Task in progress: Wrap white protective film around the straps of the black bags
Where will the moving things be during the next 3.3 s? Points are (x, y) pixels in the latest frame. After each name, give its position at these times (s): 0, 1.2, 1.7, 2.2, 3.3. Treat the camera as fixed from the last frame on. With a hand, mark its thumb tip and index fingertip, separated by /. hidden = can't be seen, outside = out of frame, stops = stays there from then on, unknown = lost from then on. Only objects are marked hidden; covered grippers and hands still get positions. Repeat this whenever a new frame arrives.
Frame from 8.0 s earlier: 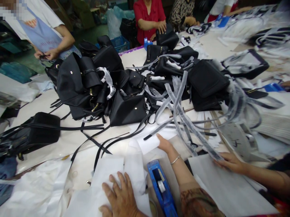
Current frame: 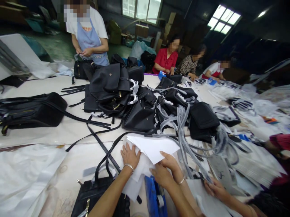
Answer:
stack of white protective film sheets: (140, 164) (135, 164) (138, 165) (139, 166) (127, 159)
left hand: (139, 150)/(134, 144) outside/(139, 179) (136, 178)/(136, 179) (140, 169)/(139, 164) (123, 164)/(121, 160)
right hand: (155, 165)/(153, 158) (151, 185)/(156, 167) (161, 179)/(162, 166) (175, 173)/(171, 165) (151, 166)/(149, 149)

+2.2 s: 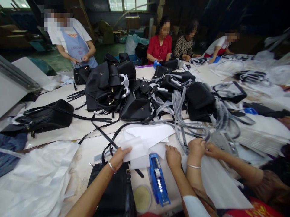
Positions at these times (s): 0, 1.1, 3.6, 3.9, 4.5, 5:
stack of white protective film sheets: (140, 151) (128, 147) (141, 142) (138, 140) stops
black handbag with gold front zipper: (111, 193) (111, 193) (111, 193) (117, 186) (122, 182) (119, 188)
left hand: (132, 148)/(133, 145) (119, 146)/(119, 145) (138, 153)/(137, 147) (64, 192)/(72, 180) outside/(78, 207) outside
right hand: (170, 152)/(166, 146) (145, 147)/(142, 133) unknown

